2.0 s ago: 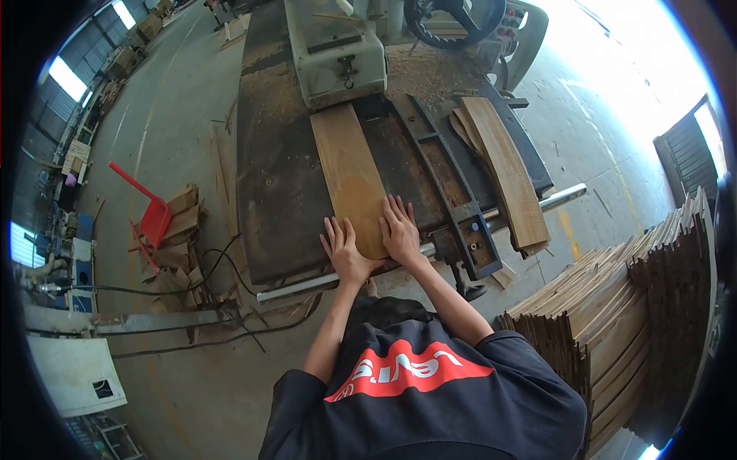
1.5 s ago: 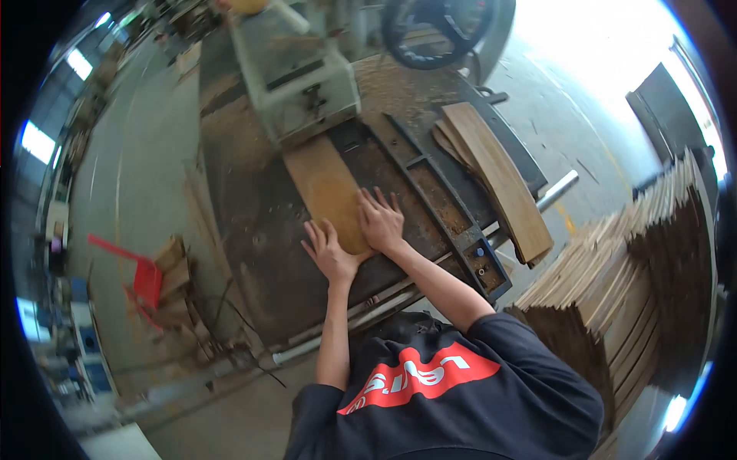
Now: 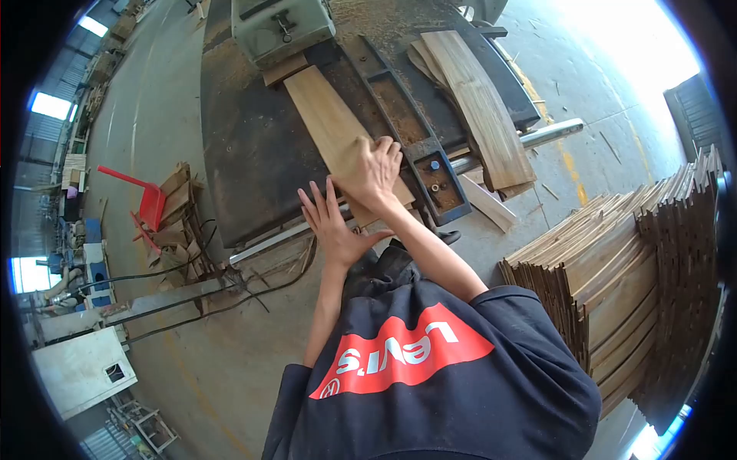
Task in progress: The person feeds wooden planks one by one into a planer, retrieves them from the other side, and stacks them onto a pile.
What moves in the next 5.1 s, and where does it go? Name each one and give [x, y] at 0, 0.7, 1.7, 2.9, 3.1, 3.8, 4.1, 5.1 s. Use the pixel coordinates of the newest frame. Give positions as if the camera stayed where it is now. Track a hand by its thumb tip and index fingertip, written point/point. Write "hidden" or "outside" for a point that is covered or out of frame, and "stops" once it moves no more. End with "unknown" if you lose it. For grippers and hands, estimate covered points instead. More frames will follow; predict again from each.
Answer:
light brown wooden plank: [336, 132] [298, 110] [281, 71] [281, 71] hidden hidden hidden hidden
pale grained wooden plank: [481, 103] [481, 103] [481, 103] [326, 155] [315, 148] [292, 104] [287, 85] [283, 72]
left hand: [389, 231]/[328, 180] [345, 199]/[301, 148] [310, 132]/[274, 108] [371, 240]/[307, 199] [356, 229]/[299, 188] [337, 168]/[288, 136] [326, 140]/[283, 113] [330, 179]/[304, 161]
right hand: [338, 177]/[361, 140] [322, 163]/[328, 136] [395, 94]/[417, 66] [359, 181]/[343, 191] [345, 173]/[350, 156] [321, 129]/[326, 107] [313, 101]/[321, 82] [470, 155]/[506, 135]

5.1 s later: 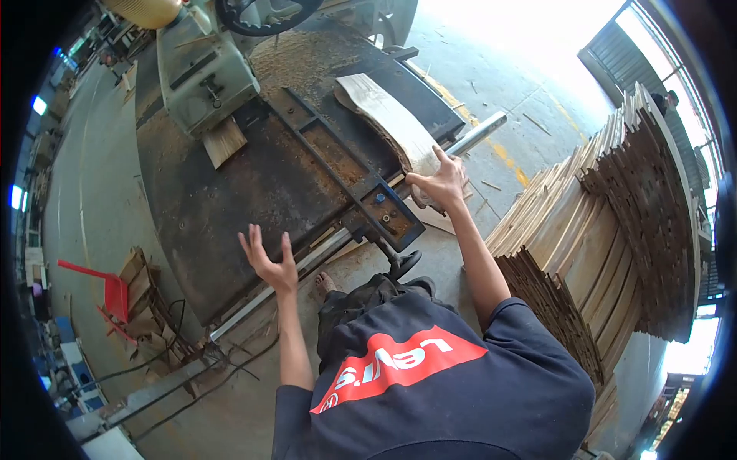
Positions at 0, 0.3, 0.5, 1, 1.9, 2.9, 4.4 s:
knotted plank with bark edge: [397, 127] [341, 160] [297, 203] [273, 217] [234, 166] [230, 141] hidden
narrow wavy wooden plank: hidden [404, 136] [404, 136] [404, 136] [404, 136] [397, 132] [258, 211]
left hand: [286, 236]/[257, 225] [350, 269]/[306, 241] [375, 298]/[300, 240] [332, 291]/[271, 256] [282, 217]/[231, 187] [261, 191]/[229, 178] [326, 264]/[279, 247]
right hand: [409, 179]/[437, 150] [397, 195]/[373, 190] [368, 206]/[333, 221] [320, 239]/[314, 229] [264, 170]/[260, 157] [423, 205]/[437, 161] [311, 246]/[298, 254]

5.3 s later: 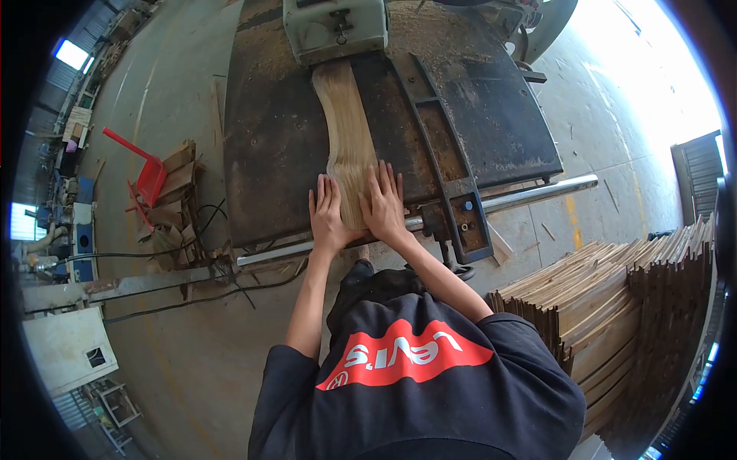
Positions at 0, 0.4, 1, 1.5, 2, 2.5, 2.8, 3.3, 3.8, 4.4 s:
narrow wavy wooden plank: [349, 140] [343, 118] [338, 94] [359, 86] [359, 86] hidden hidden hidden hidden hidden
bundle of wooden planks: hidden hidden hidden [606, 330] [599, 342] [592, 352] [571, 357] [545, 353] [544, 327] [536, 176]
gray-edged plank with orange grain: hidden hidden hidden hidden hidden [599, 363] [580, 368] [558, 363] [562, 337] [566, 187]
left hand: [370, 224]/[331, 176] [363, 197]/[328, 148] [355, 150]/[320, 114] [358, 159]/[333, 131] [535, 248]/[549, 222] [539, 331]/[546, 319] [561, 329]/[543, 330] [537, 346]/[530, 343] [528, 336]/[525, 320] [543, 185]/[524, 184]
right hand: [363, 195]/[375, 166] [360, 159]/[366, 137] [353, 117]/[361, 97] [563, 336]/[559, 342] [580, 362]/[566, 357] [561, 365]/[554, 360] [524, 370]/[518, 362] [507, 413]/[505, 380] [524, 372]/[521, 359] [575, 199]/[560, 200]

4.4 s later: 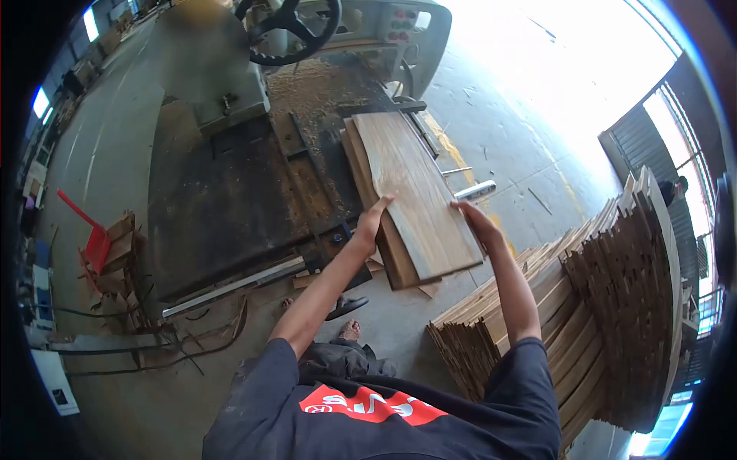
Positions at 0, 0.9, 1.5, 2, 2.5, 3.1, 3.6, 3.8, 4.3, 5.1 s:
bundle of wooden planks: [409, 195] [390, 175] stops
gray-edged plank with orange grain: [417, 192] [291, 198] [209, 226] [211, 216] [211, 182] [219, 156] [215, 150] [215, 150] hidden hidden
wide brown wooden plank: hidden [385, 163] [385, 163] [385, 163] [385, 163] [385, 163] [381, 161] [369, 174] [254, 211] [221, 197]
left hand: [399, 199]/[392, 205] [323, 317]/[275, 258] [255, 303]/[202, 261] [254, 287]/[210, 247] [250, 253]/[210, 213] [239, 205]/[209, 174] [225, 186]/[205, 173] [234, 213]/[215, 195] [303, 319]/[247, 263] [251, 270]/[213, 234]
right hand: [451, 205]/[442, 212] [339, 218]/[322, 207] [257, 253]/[260, 246] [261, 248]/[263, 229] [245, 214]/[245, 197] [244, 174]/[249, 155] [362, 204]/[411, 168] [348, 212]/[394, 181] [252, 258]/[275, 215] [243, 236]/[250, 213]

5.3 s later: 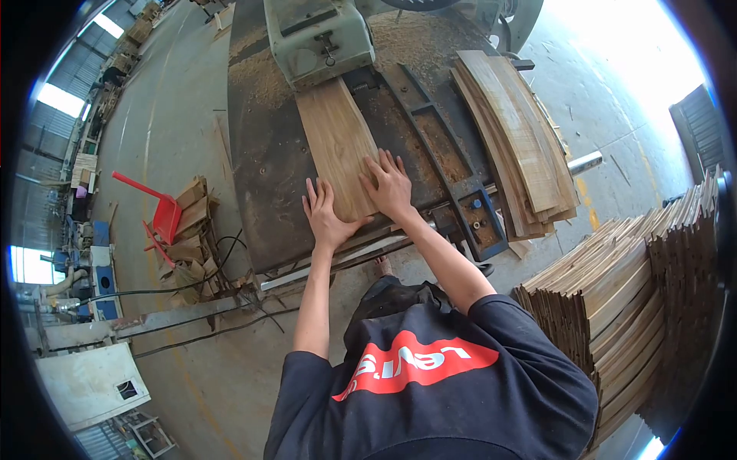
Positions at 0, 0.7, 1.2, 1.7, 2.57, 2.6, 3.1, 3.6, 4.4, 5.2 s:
wide brown wooden plank: [339, 147] [331, 113] [332, 105] [332, 105] hidden hidden hidden hidden hidden hidden
narrow pale wooden plank: [518, 127] [518, 127] [510, 122] [421, 196] [355, 171] [353, 170] [344, 137] [331, 101] [345, 91] [345, 91]
wide grained wooden plank: hidden hidden hidden [524, 130] [524, 130] [524, 130] [524, 130] [524, 130] [522, 125] [511, 116]
left hand: [371, 219]/[325, 181] [351, 165]/[314, 134] [340, 152]/[305, 131] [460, 292]/[405, 229] [401, 241]/[355, 202] [399, 240]/[355, 201] [384, 212]/[350, 172] [364, 169]/[334, 132] [374, 203]/[338, 176] [368, 212]/[334, 187]
right hand: [363, 176]/[368, 156] [352, 131]/[352, 111] [511, 174]/[528, 147] [455, 215]/[417, 218] [384, 194]/[387, 172] [383, 194]/[386, 170] [369, 172]/[370, 149] [351, 129]/[353, 109] [508, 171]/[545, 138] [511, 166]/[541, 143]

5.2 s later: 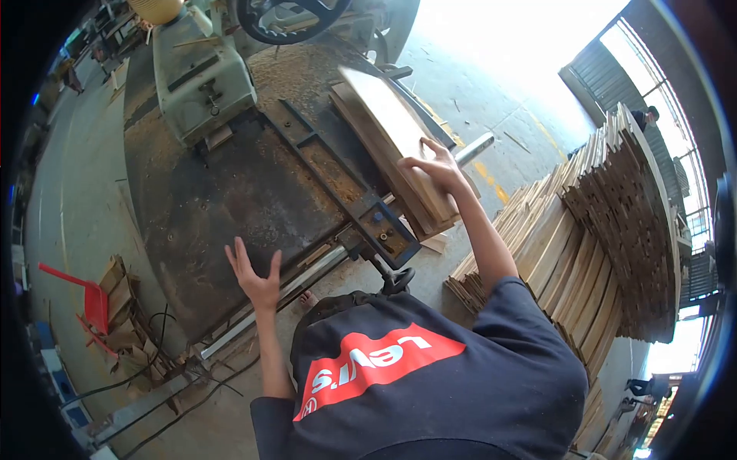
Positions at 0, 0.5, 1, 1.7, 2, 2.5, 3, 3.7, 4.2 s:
wide grained wooden plank: [394, 124] [285, 230] [253, 227] [222, 195] [208, 174] [224, 162] [236, 154] [236, 154] hidden
brown knotty wooden plank: hidden [406, 139] [406, 139] [406, 139] [406, 139] [406, 139] [401, 142] [329, 205] [236, 234]
left hand: [277, 253]/[239, 238] [358, 309]/[276, 274] [305, 298]/[246, 268] [286, 269]/[224, 237] [271, 246]/[213, 215] [255, 214]/[206, 193] [246, 218]/[208, 210] [300, 245]/[270, 213] [248, 261]/[241, 268]
right hand: [403, 170]/[428, 141] [341, 214]/[306, 230] [300, 257]/[300, 228] [275, 223]/[276, 198] [263, 201]/[264, 179] [269, 168]/[271, 139] [411, 194]/[440, 154] [395, 245]/[380, 197] [310, 260]/[306, 223]

